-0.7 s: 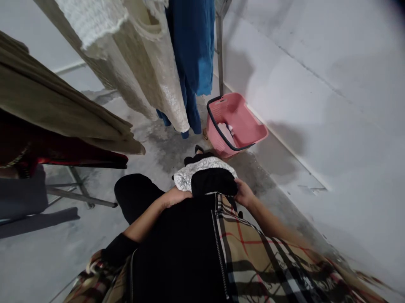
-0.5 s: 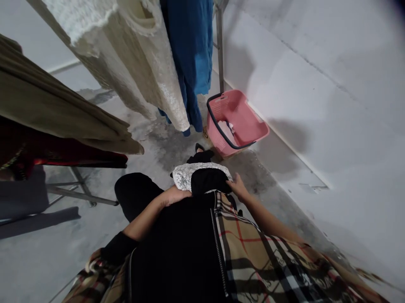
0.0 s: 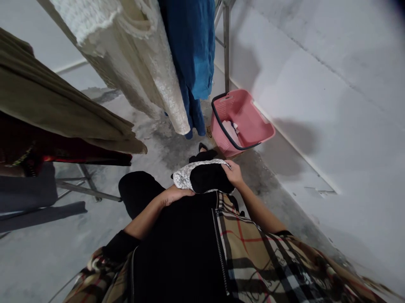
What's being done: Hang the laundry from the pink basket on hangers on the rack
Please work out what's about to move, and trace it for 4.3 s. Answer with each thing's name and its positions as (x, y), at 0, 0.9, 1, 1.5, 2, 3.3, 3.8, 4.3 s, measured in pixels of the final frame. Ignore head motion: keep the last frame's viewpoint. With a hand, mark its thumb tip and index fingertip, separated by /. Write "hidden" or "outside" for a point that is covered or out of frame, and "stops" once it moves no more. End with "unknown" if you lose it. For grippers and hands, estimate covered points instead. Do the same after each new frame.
black top with white lace collar: (202, 176) (209, 166) (207, 164) (217, 163) (200, 182) (188, 179) (194, 166) (192, 169)
pink hanger: hidden hidden hidden hidden hidden hidden (259, 171) (243, 171)
left hand: (195, 193)/(194, 188) (185, 152)/(191, 142) (179, 147)/(186, 135) (166, 138)/(176, 139) (209, 166)/(193, 177) (187, 145)/(186, 158) (190, 141)/(193, 145) (187, 142)/(190, 144)
right hand: (222, 164)/(220, 164) (233, 165)/(229, 160) (238, 161)/(232, 154) (283, 146)/(262, 144) outside (369, 2)/(320, 33) (266, 165)/(264, 152) (257, 172)/(247, 173)

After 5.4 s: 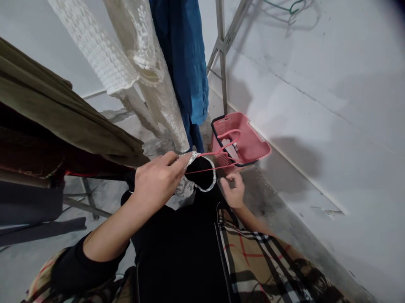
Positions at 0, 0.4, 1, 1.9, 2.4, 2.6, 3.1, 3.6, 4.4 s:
black top with white lace collar: (193, 179) (196, 183) (187, 185) (183, 186) (185, 187) (185, 187) (189, 185) (176, 179) hidden
pink hanger: (208, 160) (205, 164) (187, 163) (177, 167) (180, 173) (181, 174) (181, 170) (165, 159) hidden
left hand: (184, 165)/(191, 156) (173, 169)/(179, 159) (153, 173)/(153, 161) (149, 177)/(147, 168) (151, 183)/(150, 177) (150, 184)/(151, 176) (151, 183)/(154, 173) (135, 171)/(136, 164) (148, 162)/(143, 146)

